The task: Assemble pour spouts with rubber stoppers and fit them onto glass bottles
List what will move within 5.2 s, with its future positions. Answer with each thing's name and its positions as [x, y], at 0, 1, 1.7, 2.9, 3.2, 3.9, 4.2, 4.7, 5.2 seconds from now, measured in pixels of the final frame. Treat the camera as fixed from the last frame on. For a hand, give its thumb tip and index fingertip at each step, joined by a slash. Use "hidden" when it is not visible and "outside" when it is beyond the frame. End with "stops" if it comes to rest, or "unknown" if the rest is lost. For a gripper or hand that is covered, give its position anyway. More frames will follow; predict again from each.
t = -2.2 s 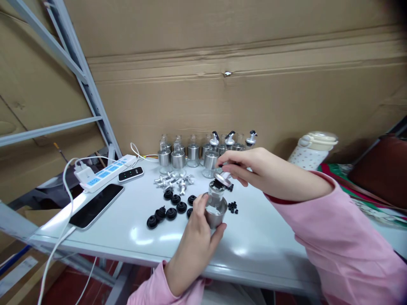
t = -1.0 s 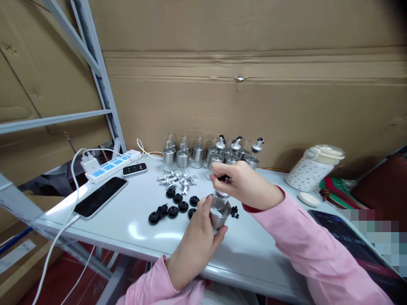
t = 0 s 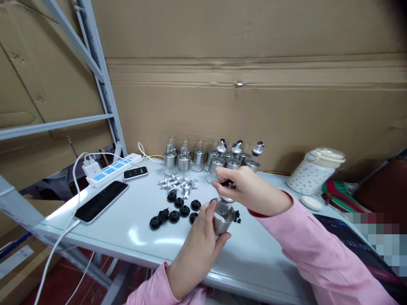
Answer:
glass bottle with steel sleeve: [222, 217] [202, 157] stops
complete silver and black pour spout: [228, 191] [213, 141] [202, 145] stops
silver spout body: hidden hidden hidden [190, 188] [207, 191] [216, 207] [219, 209] [222, 214] [213, 208]
left hand: [224, 232]/[215, 200] [233, 251]/[235, 220] [249, 302]/[243, 251] [250, 298]/[247, 249] [225, 230]/[224, 218] [215, 220]/[218, 203] [220, 224]/[220, 206] [219, 225]/[221, 213] [211, 220]/[215, 207]
right hand: [215, 182]/[230, 187] [212, 136]/[213, 137] [200, 143]/[201, 138] [189, 192]/[187, 200] [206, 198]/[206, 190] [219, 210]/[213, 199] [222, 207]/[213, 198] [242, 210]/[236, 208] [240, 213]/[236, 211]

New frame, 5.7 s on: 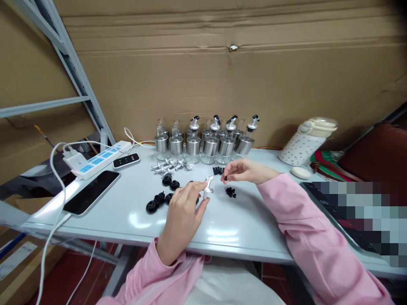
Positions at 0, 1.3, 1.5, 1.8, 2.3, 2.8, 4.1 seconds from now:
tiny black spout cap: [225, 178] [216, 177] [216, 177] [216, 177] [215, 176] [216, 177] hidden
left hand: [206, 199]/[209, 186] [205, 199]/[210, 186] [206, 199]/[210, 187] [205, 198]/[210, 186] [205, 197]/[210, 184] [209, 199]/[211, 185] [196, 197]/[200, 191]
right hand: [226, 180]/[226, 178] [217, 184]/[219, 176] [216, 183]/[216, 176] [217, 175]/[214, 176] [219, 179]/[206, 169] [218, 178]/[210, 166] [206, 172]/[206, 172]

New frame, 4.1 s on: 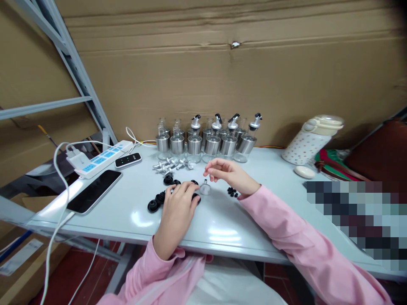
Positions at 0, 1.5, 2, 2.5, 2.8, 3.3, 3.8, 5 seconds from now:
silver spout body: [205, 187] [222, 192] [220, 186] [210, 174] [205, 175] [206, 175] [207, 179] [206, 182]
round black rubber stopper: [196, 198] [203, 184] [202, 184] [205, 185] [200, 180] [200, 180] [202, 181] [200, 185]
left hand: [197, 196]/[202, 190] [198, 191]/[203, 185] [200, 190]/[199, 189] [200, 190]/[202, 188] [195, 188]/[195, 184] [196, 189]/[200, 180] [196, 190]/[203, 184] [197, 187]/[193, 202]
right hand: [207, 171]/[207, 171] [212, 187]/[209, 183] [214, 176]/[208, 171] [215, 165]/[211, 152] [213, 170]/[210, 160] [211, 171]/[211, 165] [210, 176]/[207, 165] [208, 186]/[208, 174]

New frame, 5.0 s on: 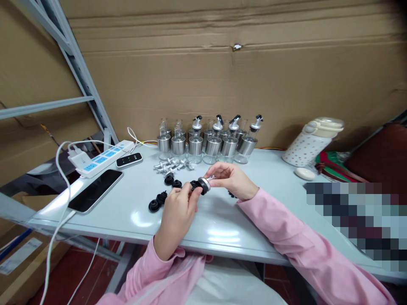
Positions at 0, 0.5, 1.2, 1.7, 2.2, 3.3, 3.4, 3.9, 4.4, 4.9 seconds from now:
silver spout body: [207, 182] [206, 185] [204, 178] [202, 181] [203, 179] [199, 190] [199, 190] [197, 177] [200, 180] [195, 190]
round black rubber stopper: [202, 186] [201, 186] [198, 180] [197, 183] [199, 182] [200, 195] [200, 195] [198, 184] [201, 187] [194, 196]
left hand: [198, 187]/[194, 202] [194, 186]/[195, 198] [193, 187]/[194, 172] [198, 187]/[192, 184] [197, 188]/[194, 185] [196, 202]/[188, 198] [196, 202]/[188, 199] [198, 192]/[195, 179] [203, 194]/[204, 181] [195, 200]/[200, 193]
right hand: [210, 186]/[210, 175] [208, 195]/[216, 187] [203, 178]/[204, 176] [200, 185]/[195, 182] [201, 188]/[196, 179] [206, 204]/[200, 192] [206, 204]/[201, 192] [202, 191]/[200, 176] [205, 191]/[208, 183] [227, 165]/[225, 167]

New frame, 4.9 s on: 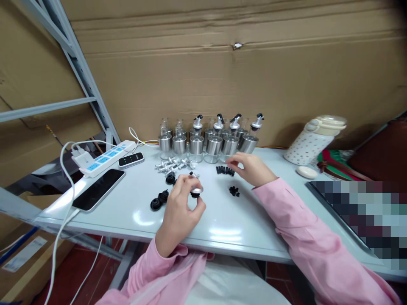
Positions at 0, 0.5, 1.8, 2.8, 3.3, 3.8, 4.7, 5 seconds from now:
silver spout body: [196, 189] [193, 189] hidden [202, 186] [204, 188] stops
black plastic spout lever: [233, 173] [233, 172] [209, 191] [214, 181] [214, 185] [213, 183] [216, 186] [217, 185]
left hand: [195, 198]/[201, 191] [192, 198]/[198, 192] [208, 199]/[211, 199] [204, 192]/[205, 184] [207, 193]/[209, 183] stops
right hand: [228, 164]/[226, 166] [238, 173]/[236, 176] [208, 201]/[213, 198] [213, 177]/[215, 175] [211, 181]/[211, 179] [215, 191]/[210, 178] [217, 193]/[211, 181] [217, 186]/[210, 180]

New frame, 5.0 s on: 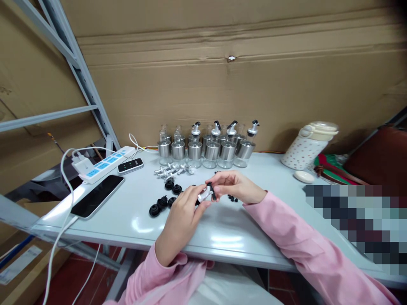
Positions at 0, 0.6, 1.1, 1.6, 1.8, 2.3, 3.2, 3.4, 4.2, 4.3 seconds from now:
left hand: [207, 200]/[207, 188] [208, 201]/[207, 188] [209, 202]/[206, 188] [211, 204]/[208, 193] [210, 203]/[207, 193] [207, 200]/[206, 194] [205, 199]/[206, 195] [207, 200]/[208, 196] [210, 205]/[209, 199] [211, 207]/[209, 200]
right hand: [215, 191]/[208, 185] [214, 182]/[214, 181] [213, 191]/[212, 185] [215, 198]/[210, 186] [213, 199]/[208, 186] [211, 195]/[209, 187] [213, 192]/[209, 186] [214, 191]/[208, 187] [216, 201]/[209, 190] [217, 203]/[210, 191]

